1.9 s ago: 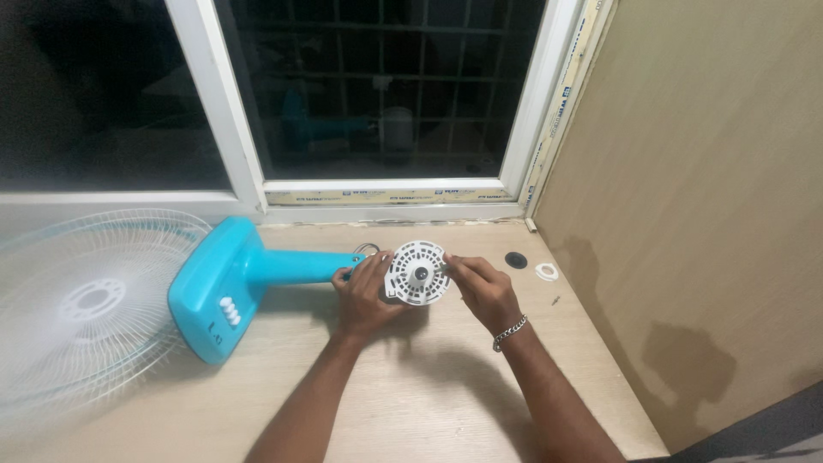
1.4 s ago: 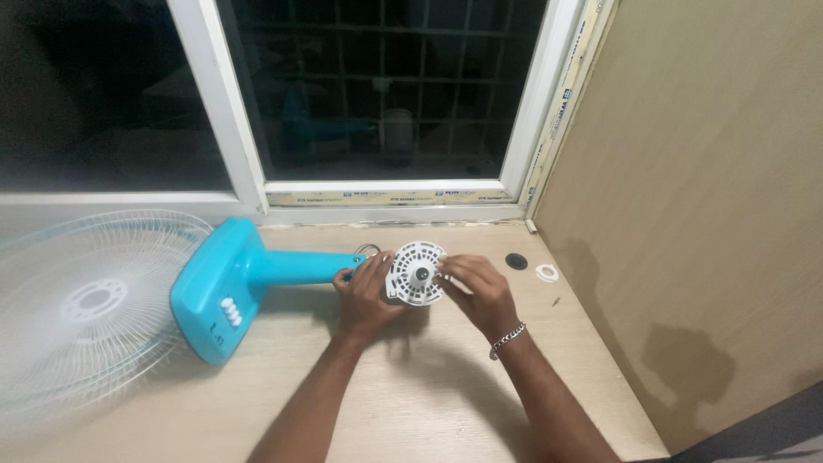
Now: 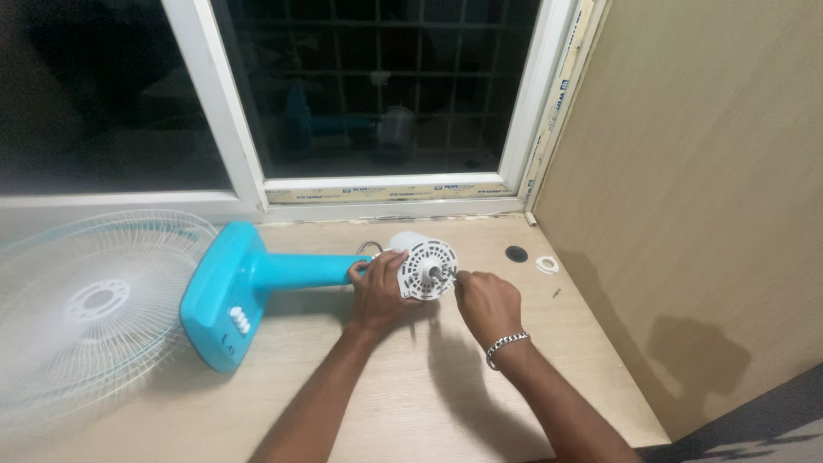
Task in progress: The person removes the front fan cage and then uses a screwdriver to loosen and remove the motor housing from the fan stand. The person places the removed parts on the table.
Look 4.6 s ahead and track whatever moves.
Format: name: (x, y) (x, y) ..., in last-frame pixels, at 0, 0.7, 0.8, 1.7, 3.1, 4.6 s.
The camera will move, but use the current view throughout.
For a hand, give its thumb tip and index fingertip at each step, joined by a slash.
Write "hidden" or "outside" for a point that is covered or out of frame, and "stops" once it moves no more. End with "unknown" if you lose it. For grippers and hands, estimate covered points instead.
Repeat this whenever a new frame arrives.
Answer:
green-handled screwdriver: (455, 278) (459, 282) (459, 284) (452, 272) (479, 246) (431, 265)
left hand: (433, 303)/(404, 253) (434, 309)/(407, 261) (435, 309)/(408, 262) (429, 301)/(404, 251) (427, 301)/(395, 248) (417, 299)/(388, 247)
right hand: (459, 280)/(461, 285) (463, 281)/(464, 299) (464, 285)/(465, 300) (459, 276)/(462, 290) (484, 255)/(471, 249) (418, 270)/(420, 265)

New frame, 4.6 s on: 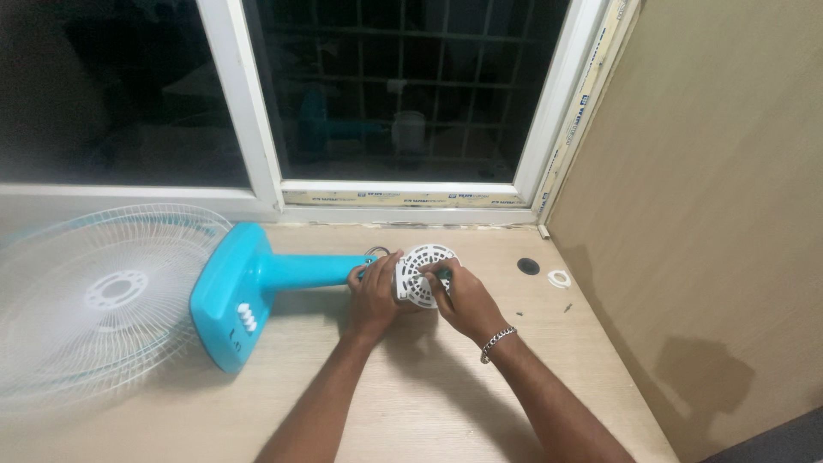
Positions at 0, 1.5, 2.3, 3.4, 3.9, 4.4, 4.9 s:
green-handled screwdriver: (441, 274) (432, 278) (431, 280) (429, 281) (427, 283) (430, 275) (423, 283)
right hand: (428, 279)/(430, 273) (421, 292)/(420, 281) (428, 297)/(422, 286) (420, 300)/(417, 289) (419, 295)/(417, 278) (412, 295)/(425, 272) (417, 296)/(418, 284)

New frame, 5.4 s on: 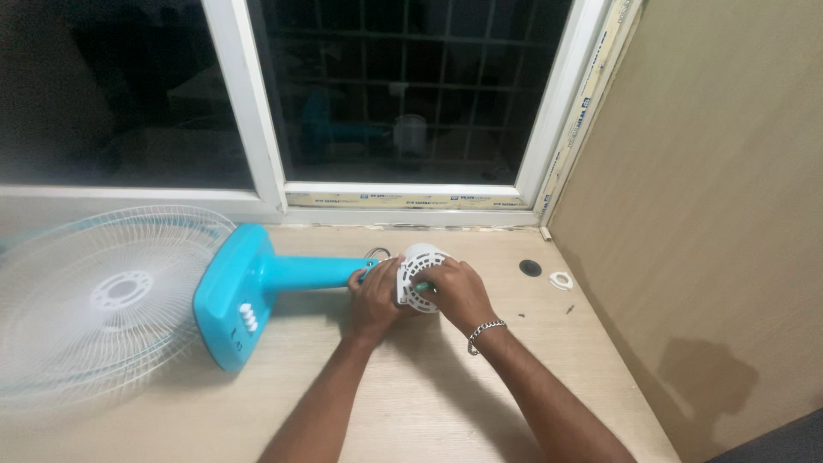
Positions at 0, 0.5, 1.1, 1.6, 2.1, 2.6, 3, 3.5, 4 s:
green-handled screwdriver: (423, 286) (430, 295) (535, 283) (539, 298) (529, 301) (537, 282) (539, 273) (483, 295) (475, 304)
left hand: (428, 310)/(400, 258) (428, 312)/(399, 259) (427, 314)/(398, 259) (429, 313)/(401, 260) (428, 315)/(401, 260) (422, 317)/(399, 261) (422, 315)/(398, 260) (423, 318)/(398, 261) (437, 321)/(417, 266)
right hand: (419, 294)/(417, 286) (417, 294)/(417, 286) (519, 295)/(521, 293) (526, 308)/(525, 298) (529, 311)/(527, 306) (534, 288)/(536, 287) (535, 277)/(538, 272) (470, 290)/(463, 280) (459, 298)/(458, 279)

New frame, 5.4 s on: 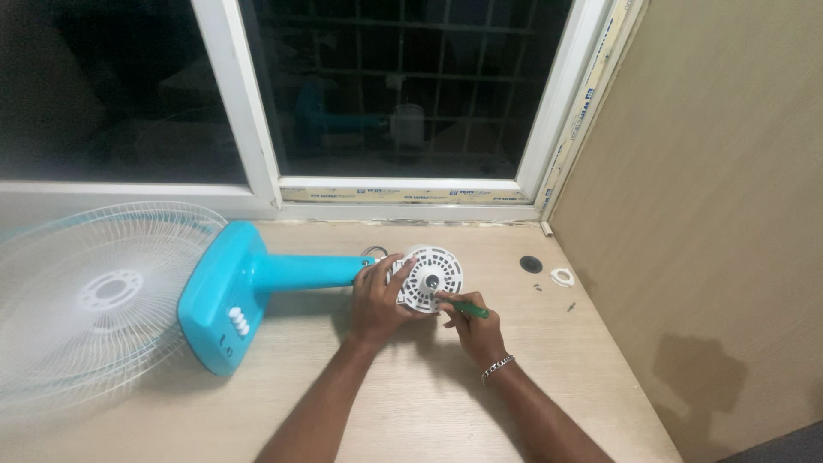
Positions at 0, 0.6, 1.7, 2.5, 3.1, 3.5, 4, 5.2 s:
green-handled screwdriver: (468, 307) (469, 301) (442, 303) (442, 299) (445, 298) (446, 295) (444, 293) (446, 302)
right hand: (445, 306)/(453, 300) (444, 301)/(452, 295) (432, 312)/(430, 292) (434, 308)/(435, 299) (440, 308)/(442, 298) (447, 308)/(440, 293) (448, 302)/(434, 289) (435, 313)/(430, 305)

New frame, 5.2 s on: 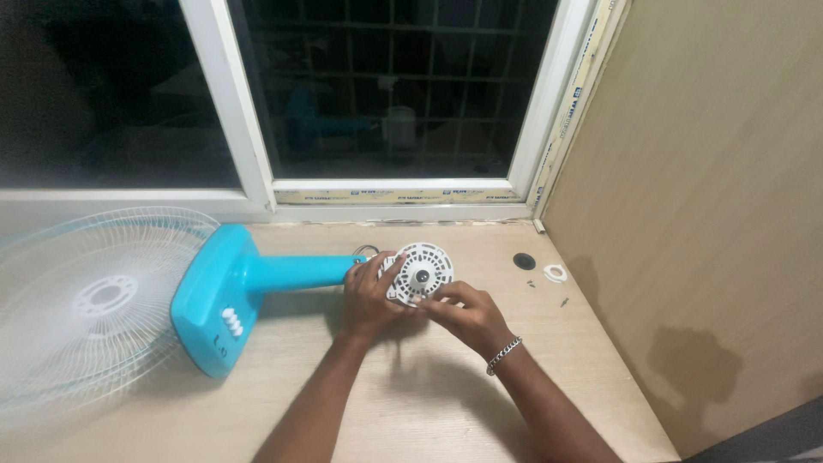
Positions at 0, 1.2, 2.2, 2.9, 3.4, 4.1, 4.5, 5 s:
green-handled screwdriver: (437, 300) (433, 295) (443, 300) (470, 317) (459, 316) stops
left hand: (425, 307)/(403, 257) (428, 309)/(402, 260) (420, 314)/(409, 258) (423, 313)/(433, 254) stops
right hand: (427, 311)/(421, 303) (433, 310)/(425, 299) (450, 315)/(449, 304) (475, 310)/(455, 314) (464, 306)/(438, 307) (461, 304)/(450, 307) stops

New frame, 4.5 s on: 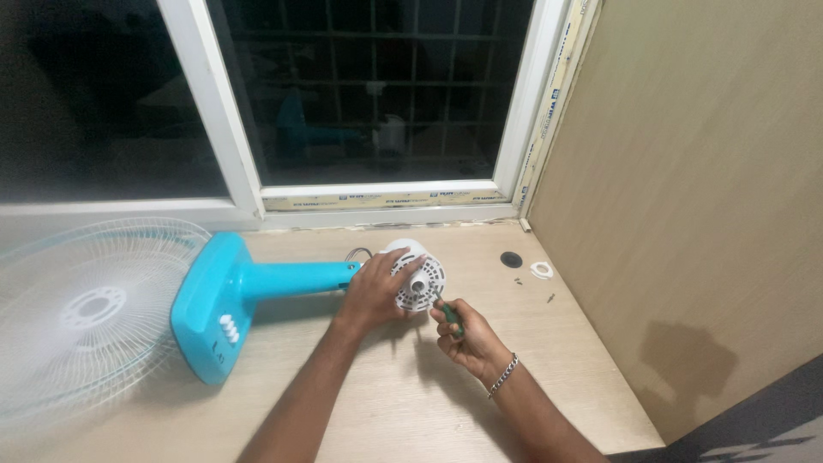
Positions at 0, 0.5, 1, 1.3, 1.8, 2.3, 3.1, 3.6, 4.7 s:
green-handled screwdriver: (449, 314) (453, 312) (454, 297) (450, 295) (456, 290) (461, 274) (463, 270) (463, 271) (447, 274)
left hand: (412, 316)/(423, 259) (418, 314)/(425, 260) (431, 317)/(427, 262) (431, 317)/(428, 260) (417, 313)/(422, 258) stops
right hand: (451, 303)/(439, 306) (452, 303)/(441, 308) (452, 302)/(450, 295) (452, 300)/(448, 300) (438, 290)/(447, 284) (452, 279)/(462, 257) (446, 271)/(460, 265) (445, 272)/(463, 265) (443, 286)/(453, 275)

